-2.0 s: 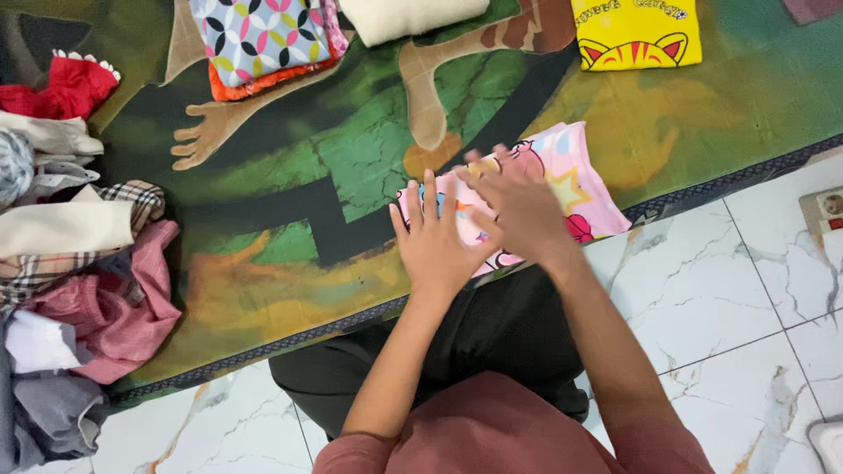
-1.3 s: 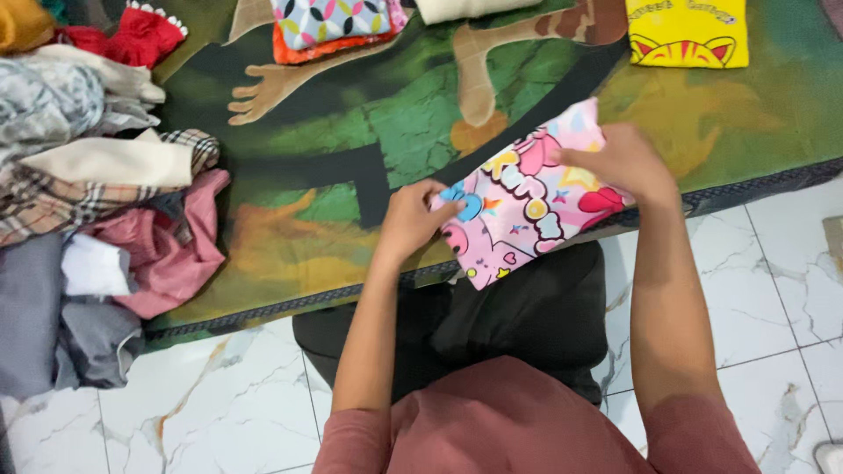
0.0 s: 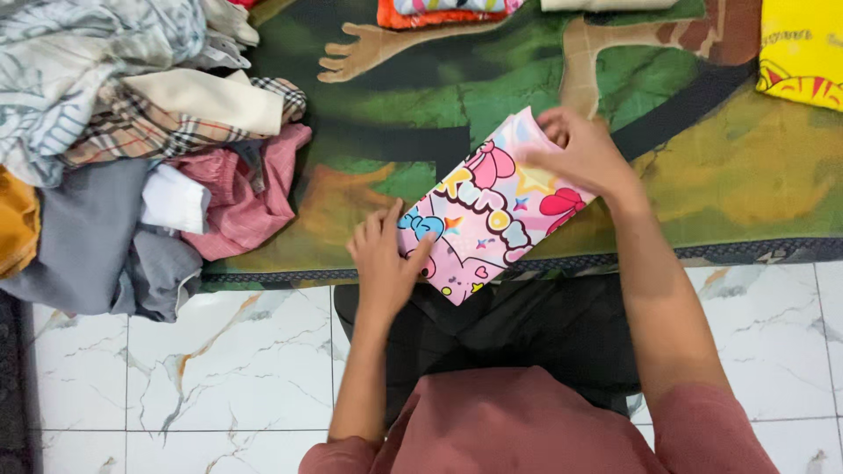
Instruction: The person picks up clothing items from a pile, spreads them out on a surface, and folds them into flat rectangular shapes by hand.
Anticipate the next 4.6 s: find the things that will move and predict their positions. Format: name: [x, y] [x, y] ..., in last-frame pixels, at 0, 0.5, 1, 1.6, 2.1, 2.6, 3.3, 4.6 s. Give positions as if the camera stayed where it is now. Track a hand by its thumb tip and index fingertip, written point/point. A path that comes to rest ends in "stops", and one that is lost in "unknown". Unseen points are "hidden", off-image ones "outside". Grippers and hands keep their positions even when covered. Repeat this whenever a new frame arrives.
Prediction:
pink cartoon-print garment: [490, 207] [515, 172] [503, 207] [497, 208] [502, 202] [470, 213] [479, 200] [477, 227]
left hand: [434, 241]/[396, 203] [394, 244]/[406, 227] [464, 229]/[462, 199] [470, 216]/[420, 166] [424, 186]/[415, 188] [417, 296]/[421, 273] [496, 264]/[481, 198] [422, 245]/[426, 222]
right hand: [526, 158]/[539, 124] [594, 174]/[603, 143] [582, 189]/[586, 146] [506, 187]/[529, 145] [550, 167]/[555, 148] [591, 189]/[574, 168] [474, 183]/[485, 133] [501, 258]/[507, 237]

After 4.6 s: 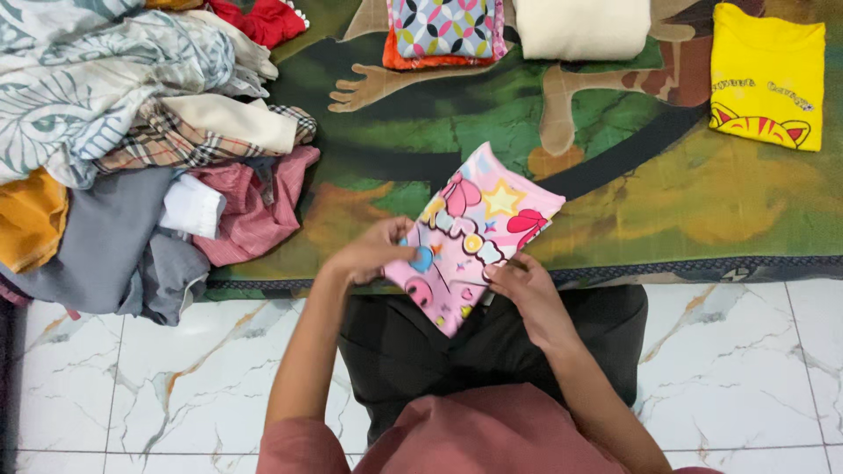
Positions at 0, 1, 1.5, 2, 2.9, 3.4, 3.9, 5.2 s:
pink cartoon-print garment: [472, 237] [445, 4] outside [449, 16] stops
white leaf-print dress: [86, 86] [86, 86] [86, 86] [86, 86] [126, 92] [517, 148] [502, 168] [481, 177]
left hand: [420, 259]/[424, 240] [431, 35]/[415, 17] [431, 59]/[411, 28] [278, 146]/[241, 125] [255, 182]/[222, 173] [464, 221]/[497, 191] [482, 269]/[475, 207] [478, 220]/[471, 201]
right hand: [494, 270]/[499, 254] [464, 29]/outside [452, 68]/[464, 26] [351, 125]/[333, 81] [278, 146]/[233, 141] [739, 176]/[728, 158] [592, 209]/[586, 204] [562, 191]/[578, 153]

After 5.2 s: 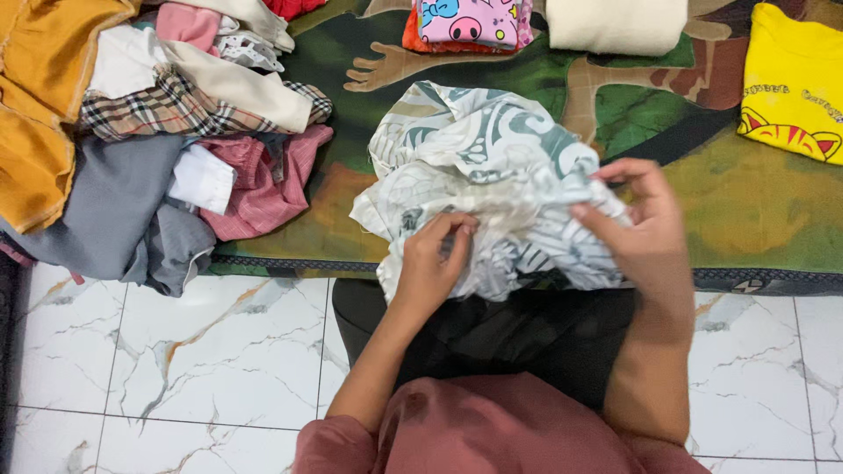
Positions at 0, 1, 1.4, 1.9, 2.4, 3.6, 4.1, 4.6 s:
white leaf-print dress: [487, 191] [484, 191] [479, 207] [480, 210] [460, 199] [471, 208] [476, 213] [506, 218]
left hand: [481, 236]/[475, 214] [467, 269]/[474, 252] [477, 262]/[478, 212] [419, 231]/[397, 187] [421, 170]/[431, 177] [376, 236]/[364, 233] [439, 194]/[434, 188] [373, 204]/[360, 183]
right hand: [573, 212]/[594, 173] [608, 205]/[614, 179] [524, 232]/[536, 179] [562, 214]/[553, 190] [470, 280]/[465, 238] [636, 218]/[643, 210] [537, 236]/[539, 231] [668, 235]/[666, 217]

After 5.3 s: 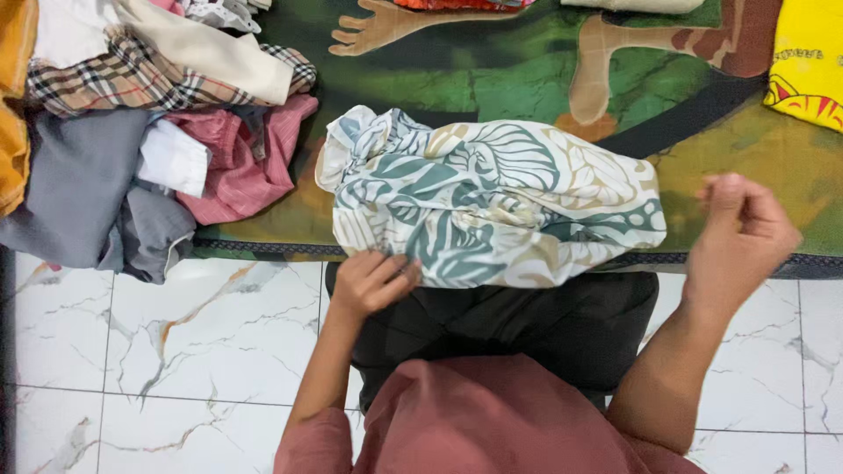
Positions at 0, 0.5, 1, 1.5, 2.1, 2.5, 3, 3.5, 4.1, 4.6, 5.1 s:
white leaf-print dress: [490, 201] [488, 213] [473, 204] [485, 215] [494, 229] [545, 218] [519, 211] [572, 161] [541, 154] [558, 152] [587, 17]
left hand: [415, 261]/[411, 268] [451, 254]/[431, 271] [387, 219]/[387, 214] [374, 206]/[383, 200] [431, 355]/[446, 300] [403, 188]/[384, 165] [370, 185]/[385, 191] [391, 187]/[389, 188] [293, 170]/[322, 178] [335, 130]/[359, 138] [233, 87]/[243, 42]
right hand: [714, 179]/[696, 184] [479, 289]/[487, 250] [596, 204]/[591, 198] [641, 159]/[651, 131] [629, 163]/[627, 153] [748, 153]/[775, 115] [577, 163]/[577, 150] [676, 60]/outside [766, 198]/[767, 177] [731, 160]/[734, 150] outside

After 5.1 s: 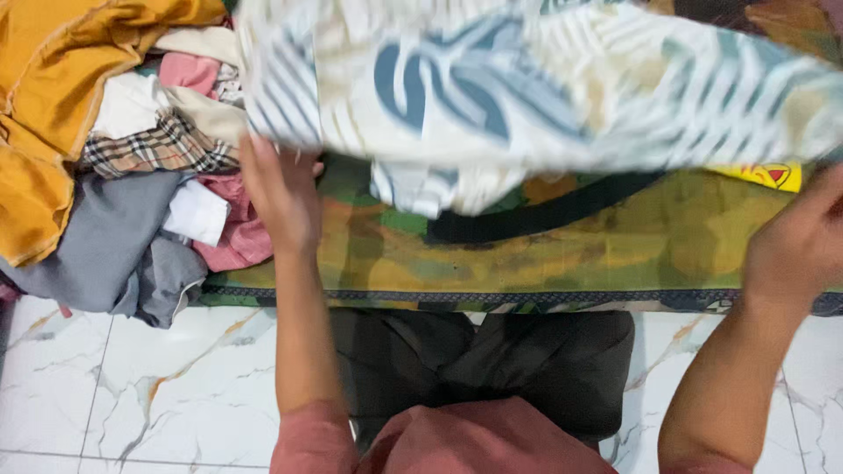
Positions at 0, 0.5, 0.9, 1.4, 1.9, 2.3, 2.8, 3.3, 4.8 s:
white leaf-print dress: [527, 92] [510, 203] [506, 203] [509, 208] [517, 199] [509, 193] [507, 207] stops
left hand: [254, 141]/[263, 109] [338, 279]/[324, 277] [398, 296]/[398, 297] [386, 333]/[374, 334] [422, 312]/[410, 317] [372, 196]/[330, 176] [333, 147]/[350, 154] [333, 140]/[345, 161] [375, 186]/[381, 193]
right hand: [823, 171]/[803, 149] [604, 321]/[615, 332] [444, 282]/[446, 230] [616, 220]/[627, 206] [401, 162]/[401, 136] [396, 136]/[395, 145] [447, 152]/[457, 147] [478, 171]/[501, 149] [411, 221]/[413, 181]

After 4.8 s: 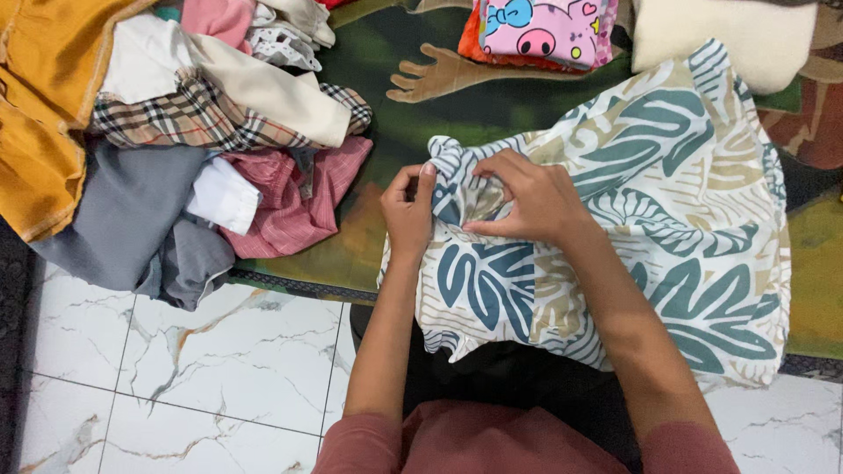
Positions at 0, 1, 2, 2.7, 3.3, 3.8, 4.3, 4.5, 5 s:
white leaf-print dress: [599, 230] [597, 244] [585, 231] [586, 234] [589, 228] [594, 266] [547, 224] [548, 221] [579, 225]
left hand: [429, 169]/[434, 176] [421, 157]/[421, 173] [396, 126]/[403, 135] [432, 251]/[395, 202] [441, 324]/[446, 315] [371, 323]/[383, 326] [349, 263]/[370, 268] [348, 266]/[371, 270] [355, 255]/[374, 248]
right hand: [468, 227]/[479, 177] [527, 167]/[518, 148] [532, 111]/[533, 137] [632, 277]/[654, 233] [716, 346]/[798, 352] outside [724, 230]/[774, 228] [721, 229]/[737, 225] [805, 217]/[797, 212]

